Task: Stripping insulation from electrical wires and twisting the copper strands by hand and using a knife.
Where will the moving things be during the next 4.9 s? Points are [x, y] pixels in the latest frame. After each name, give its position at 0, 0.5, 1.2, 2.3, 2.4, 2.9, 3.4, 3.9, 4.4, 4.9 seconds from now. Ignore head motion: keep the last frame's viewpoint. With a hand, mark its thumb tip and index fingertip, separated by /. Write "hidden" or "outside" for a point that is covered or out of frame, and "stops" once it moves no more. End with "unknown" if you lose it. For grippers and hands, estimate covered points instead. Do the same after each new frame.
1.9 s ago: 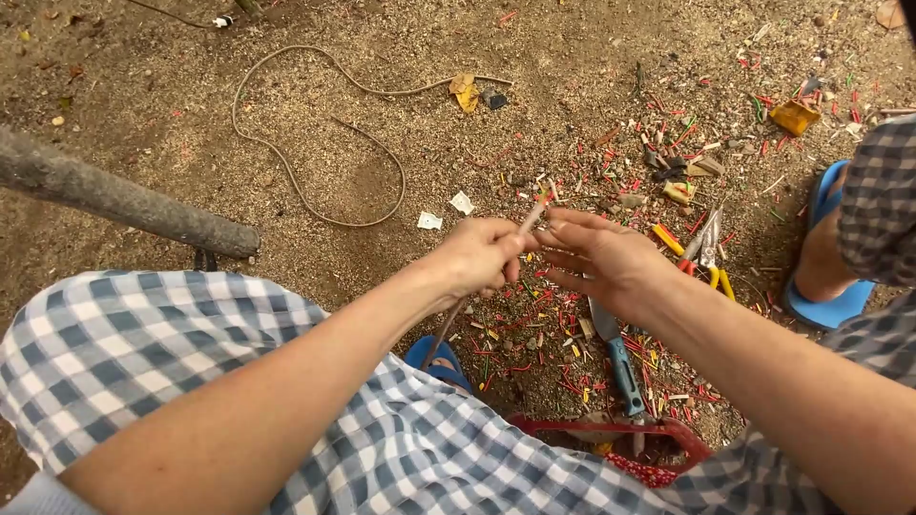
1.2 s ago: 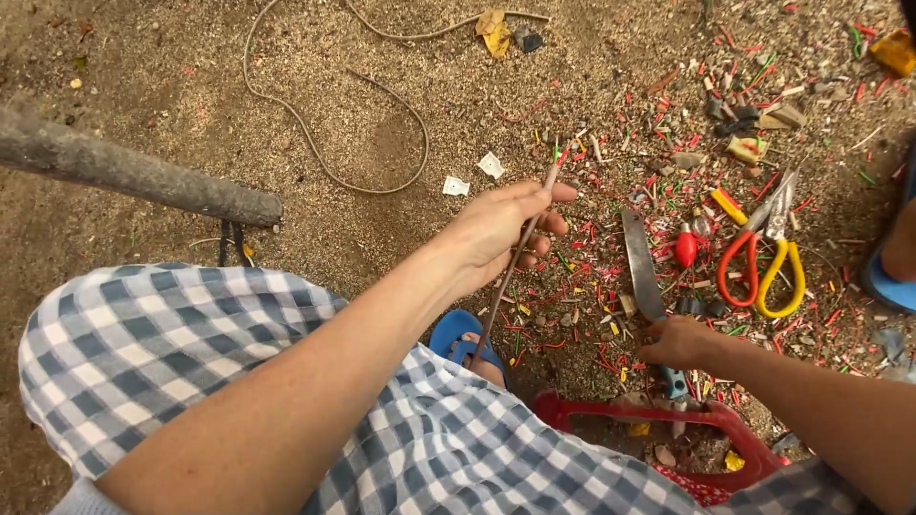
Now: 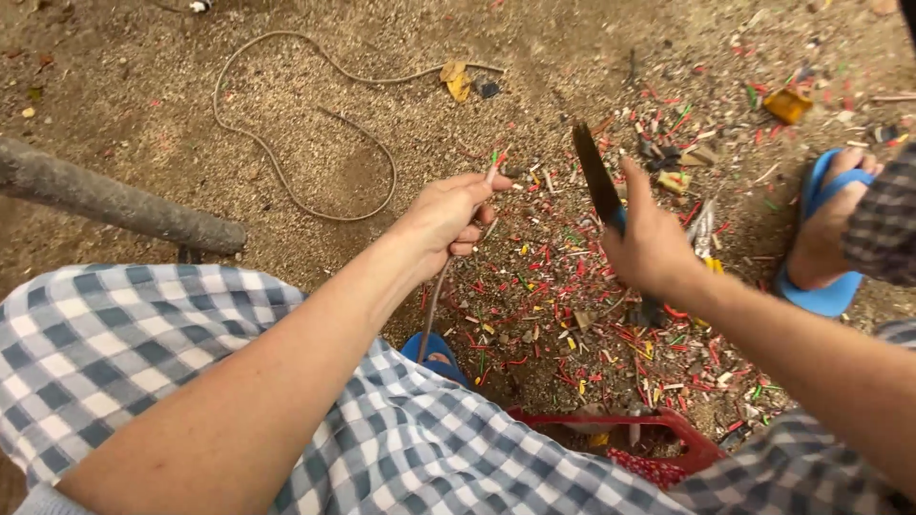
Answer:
blue-handled knife: [613, 212] [629, 205] [591, 280] [600, 282] stops
left hand: [485, 185]/[504, 181] [501, 183]/[524, 197] [514, 172]/[540, 186] [518, 156]/[517, 199] [519, 158]/[509, 200] [519, 155]/[503, 204] [513, 134]/[527, 192] [515, 140]/[504, 202] stops
right hand: [607, 234]/[619, 167] [600, 155]/[572, 106] [535, 228]/[538, 156] [539, 221]/[548, 152] [539, 220]/[546, 151] [544, 216]/[545, 155] [537, 219]/[552, 145] [538, 217]/[549, 148] [537, 215]/[546, 147] [536, 215]/[542, 151]

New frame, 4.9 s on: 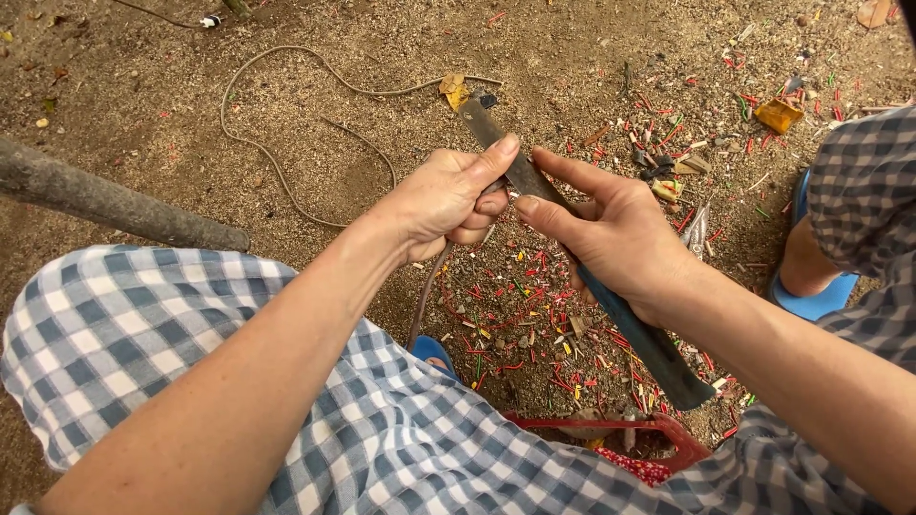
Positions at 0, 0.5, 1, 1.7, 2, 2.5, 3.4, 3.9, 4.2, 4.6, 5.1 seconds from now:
blue-handled knife: [585, 275] [586, 273] [587, 273] [586, 272] [585, 271] [579, 272] [594, 252] [576, 273] stops
left hand: [510, 145]/[499, 201] [508, 137]/[516, 197] [508, 137]/[506, 193] [510, 144]/[505, 192] [511, 142]/[503, 190] [510, 140]/[496, 198] [490, 105]/[536, 168] [499, 148]/[528, 168] [499, 150]/[529, 181] [492, 148]/[487, 188] [494, 130]/[502, 187]
right hand: [527, 214]/[534, 153] [525, 215]/[535, 146] [526, 217]/[536, 140] [526, 215]/[534, 156] [528, 213]/[533, 153] [527, 212]/[532, 152] [551, 164]/[543, 126] [524, 205]/[536, 150] [515, 214]/[527, 138] [518, 211]/[528, 138] [520, 207]/[528, 150]

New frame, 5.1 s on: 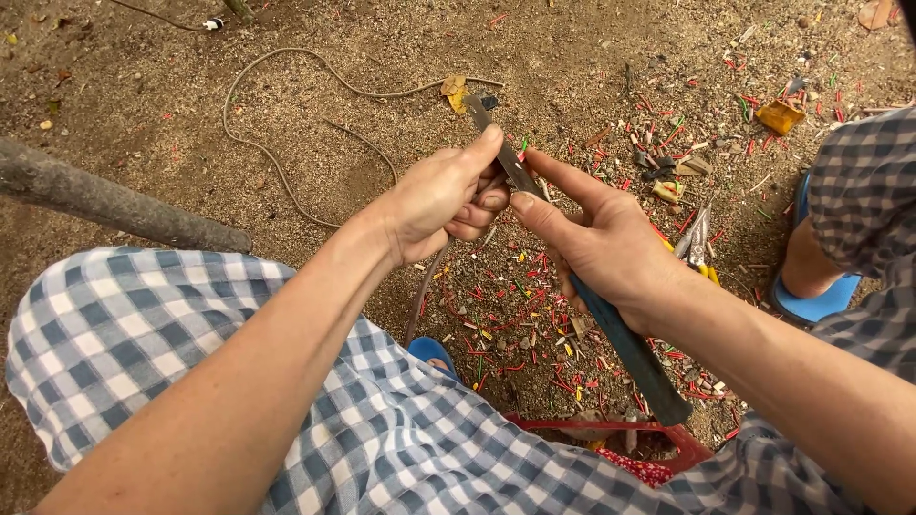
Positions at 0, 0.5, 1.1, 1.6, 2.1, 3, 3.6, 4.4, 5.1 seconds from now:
blue-handled knife: [577, 279] [576, 277] [576, 279] [583, 272] [578, 273] [576, 275] [577, 275] [664, 189] [632, 215]
left hand: [496, 132]/[504, 189] [500, 133]/[497, 200] [504, 129]/[490, 206] [500, 129]/[491, 202] [494, 122]/[500, 200] [502, 127]/[490, 201] [504, 130]/[491, 197] [489, 157]/[529, 163] [506, 163]/[528, 172]
right hand: [522, 208]/[530, 152] [525, 211]/[535, 153] [522, 211]/[539, 143] [530, 204]/[538, 148] [524, 207]/[540, 142] [526, 209]/[536, 152] [529, 206]/[534, 158] [656, 85]/[630, 115] [615, 101]/[546, 139]

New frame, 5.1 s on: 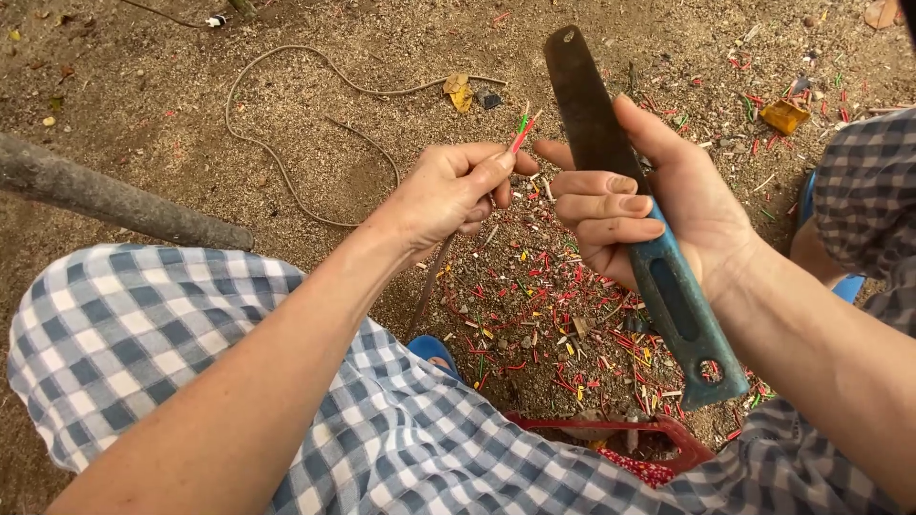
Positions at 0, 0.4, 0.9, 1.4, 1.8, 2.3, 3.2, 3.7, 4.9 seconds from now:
blue-handled knife: [638, 215] [589, 253] [584, 260] [580, 259] [583, 259] [583, 260] [580, 262] [584, 258] [586, 257]
grey-brown cable with red and green inner wires: [439, 259] [418, 260] [419, 262] [427, 267] [437, 257] [415, 267] [417, 259] [373, 252] [383, 253]
left hand: [511, 160]/[533, 169] [509, 160]/[517, 173] [505, 177]/[511, 193] [518, 182]/[522, 201] [504, 178]/[509, 197] [513, 184]/[519, 197] [511, 190]/[513, 212] [509, 175]/[504, 185] [510, 171]/[511, 176]
right hand: [623, 98]/[552, 137] [539, 171]/[528, 138] [530, 189]/[520, 156] [529, 184]/[522, 171] [530, 188]/[516, 162] [533, 187]/[517, 168] [530, 190]/[513, 180] [538, 173]/[527, 176] [542, 161]/[536, 186]

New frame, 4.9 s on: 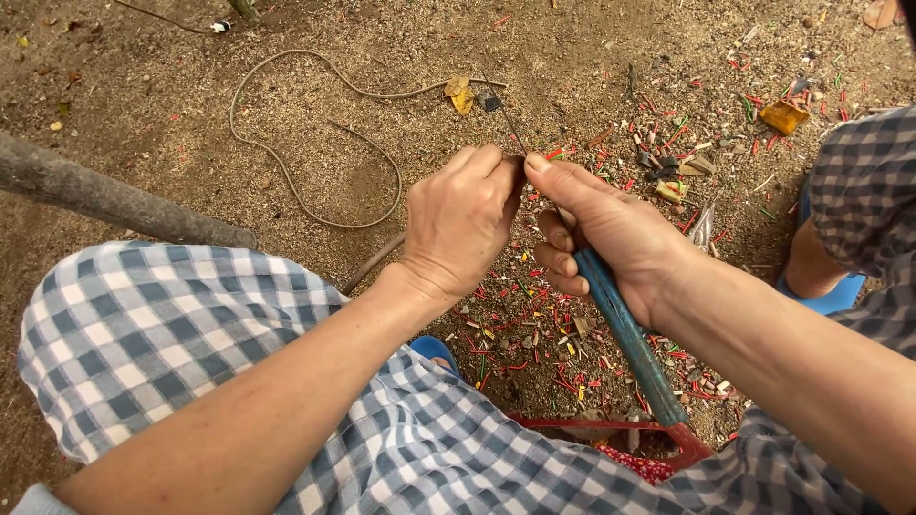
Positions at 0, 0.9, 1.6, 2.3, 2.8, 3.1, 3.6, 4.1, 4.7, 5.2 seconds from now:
blue-handled knife: [585, 256] [571, 283] [579, 278] [583, 271] [587, 271] [587, 270] [594, 271] [614, 279] [627, 269] [629, 256]
grey-brown cable with red and green inner wires: [384, 253] [427, 264] [431, 265] [407, 279] [411, 280] [409, 282] [404, 284] [428, 258] [473, 212] [379, 282]
left hand: [510, 171]/[511, 176] [506, 187]/[522, 189] [501, 178]/[519, 191] [485, 118]/[476, 193] [487, 123]/[491, 197] [492, 122]/[492, 202] [502, 135]/[480, 207] [502, 171]/[451, 232] [491, 153]/[490, 225] [487, 185]/[495, 220]
right hand: [540, 161]/[535, 186] [507, 218]/[524, 146] [522, 203]/[523, 147] [533, 184]/[526, 144] [530, 189]/[527, 151] [529, 190]/[528, 152] [531, 193]/[522, 166] [532, 218]/[508, 207] [550, 197]/[527, 240] [556, 149]/[528, 204]

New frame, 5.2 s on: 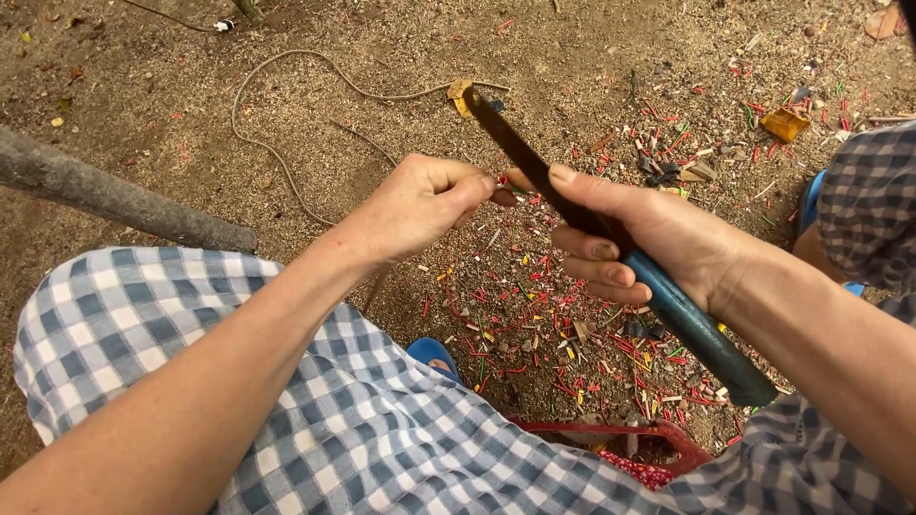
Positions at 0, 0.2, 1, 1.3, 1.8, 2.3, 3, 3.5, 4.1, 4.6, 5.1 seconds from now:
blue-handled knife: [627, 255] [621, 256] [612, 253] [603, 260] [584, 259] [649, 243] [619, 301] [615, 333] stops
grey-brown cable with red and green inner wires: [381, 279] [411, 268] [427, 262] [434, 266] [476, 192] [514, 182] [443, 278] [536, 189] [447, 276] [457, 262] [546, 205]
left hand: [488, 185]/[495, 219] [488, 178]/[508, 194] [503, 159]/[503, 189] [491, 173]/[513, 190] [488, 188]/[497, 209] [508, 189]/[516, 204] [510, 185]/[522, 182] [525, 210]/[538, 208] [551, 195]/[541, 226] [539, 207]/[528, 227] [533, 215]/[545, 230]
right hand: [556, 149]/[528, 204] [552, 173]/[501, 161] [547, 162]/[495, 181] [539, 186]/[503, 161] [527, 191]/[505, 172] [623, 172]/[623, 175] [612, 247]/[629, 226] [557, 192]/[558, 183] [561, 201]/[560, 208] [560, 211]/[556, 214] [556, 215]/[550, 215]

